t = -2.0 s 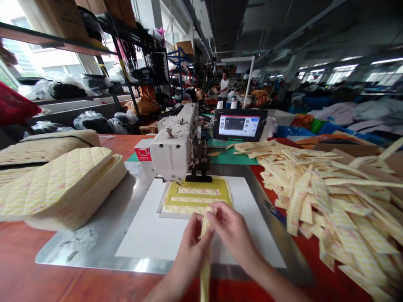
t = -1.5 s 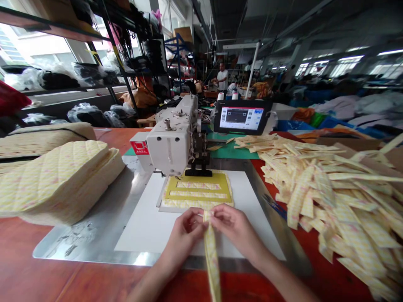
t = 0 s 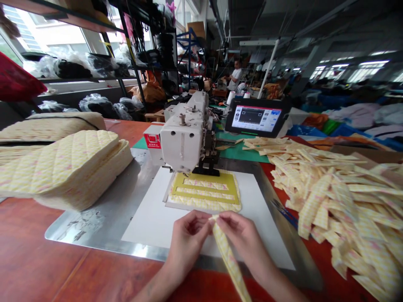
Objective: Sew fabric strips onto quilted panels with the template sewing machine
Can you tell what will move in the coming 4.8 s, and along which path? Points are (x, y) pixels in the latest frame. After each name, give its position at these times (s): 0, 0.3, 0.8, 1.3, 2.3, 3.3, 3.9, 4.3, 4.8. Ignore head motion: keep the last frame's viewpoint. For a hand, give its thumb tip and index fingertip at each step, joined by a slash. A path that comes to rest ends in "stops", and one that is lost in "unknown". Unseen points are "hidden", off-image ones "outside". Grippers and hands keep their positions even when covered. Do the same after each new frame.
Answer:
yellow patterned fabric strip: (231, 263) (231, 220) (219, 190) (214, 185) (209, 234) (218, 250) (216, 184) stops
left hand: (216, 221)/(214, 222) (204, 220)/(204, 215) (172, 217)/(179, 217) (170, 222)/(177, 221) (179, 200)/(184, 199) (204, 215)/(204, 216) (185, 213)/(187, 218) (182, 217)/(185, 221) (181, 193)/(189, 186)
right hand: (216, 218)/(213, 222) (215, 201)/(211, 206) (191, 184)/(185, 183) (192, 189)/(183, 183) (189, 192)/(192, 198) (204, 213)/(203, 217) (188, 183)/(184, 182) (190, 188)/(182, 185) (188, 191)/(182, 186)

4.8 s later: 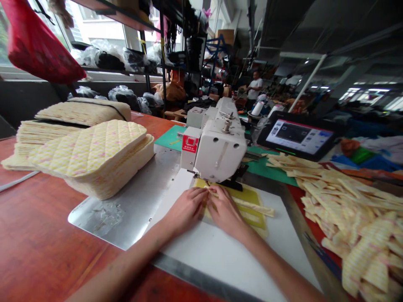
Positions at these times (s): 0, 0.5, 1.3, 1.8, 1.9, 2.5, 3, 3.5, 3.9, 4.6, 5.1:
yellow patterned fabric strip: (241, 202) (244, 202) (247, 200) (241, 201) (244, 203) (236, 199) (205, 188) (198, 186) (198, 185) (199, 184) (196, 184)
left hand: (204, 204)/(213, 197) (205, 201)/(214, 195) (208, 197)/(205, 203) (202, 199)/(199, 206) (203, 201)/(201, 207) (201, 234)/(204, 221) (217, 230)/(224, 228) (217, 205)/(224, 199) (216, 197)/(221, 198) (219, 197)/(220, 197) (218, 196)/(213, 197)
right hand: (209, 202)/(202, 195) (218, 198)/(207, 192) (225, 194)/(213, 190) (220, 196)/(213, 197) (222, 197)/(214, 199) (258, 208)/(246, 204) (237, 203)/(223, 196) (229, 199)/(222, 199) (222, 197)/(222, 195) (224, 197)/(219, 193) (219, 199)/(215, 197)

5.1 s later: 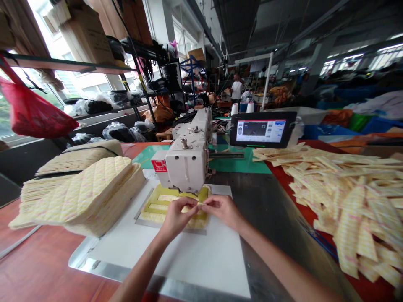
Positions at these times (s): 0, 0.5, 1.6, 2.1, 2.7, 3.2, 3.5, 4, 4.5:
left hand: (200, 205)/(198, 207) (197, 210)/(199, 207) (199, 209)/(198, 211) (188, 209)/(201, 204) (186, 207)/(197, 203) (187, 206)/(195, 205) (188, 202)/(196, 200) (182, 205)/(190, 205) (188, 208)/(195, 207)
right hand: (199, 208)/(200, 207) (213, 206)/(213, 201) (212, 204)/(211, 205) (204, 211)/(197, 202) (202, 209)/(197, 208) (208, 208)/(201, 206) (207, 206)/(201, 205) (202, 212)/(197, 212) (209, 214)/(202, 211)

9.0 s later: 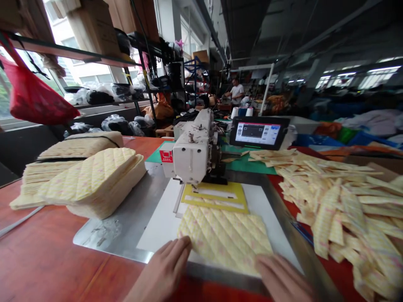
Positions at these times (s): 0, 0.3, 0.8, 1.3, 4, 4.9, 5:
yellow quilted panel: (224, 237) (214, 203) (213, 204) (210, 205) stops
yellow patterned fabric strip: hidden hidden hidden hidden outside (283, 190) (285, 186)
left hand: (187, 257)/(196, 246) (187, 215)/(192, 218) (183, 220)/(194, 214) (184, 220)/(191, 215) unknown

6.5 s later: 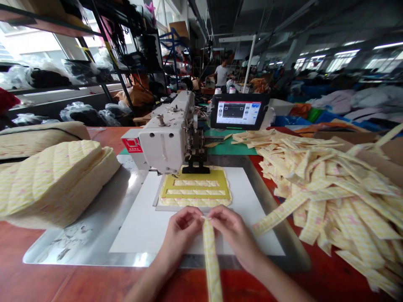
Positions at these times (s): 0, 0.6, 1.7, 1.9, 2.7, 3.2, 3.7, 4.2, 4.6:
yellow patterned fabric strip: (212, 264) (225, 263) (203, 183) (201, 182) (206, 183) (207, 180) (205, 179) (202, 182) (207, 183)
left hand: (205, 218)/(203, 220) (209, 222)/(204, 221) (167, 234)/(167, 234) (165, 231)/(168, 231) (172, 196)/(179, 186) (176, 193)/(180, 189) (166, 195)/(172, 192) (173, 197)/(178, 195) (169, 202)/(177, 196)
right hand: (208, 217)/(209, 220) (208, 217)/(208, 221) (183, 191)/(171, 184) (175, 195)/(171, 183) (183, 196)/(180, 185) (190, 191)/(184, 182) (184, 189)/(180, 184) (209, 186)/(199, 182) (222, 182)/(222, 186)

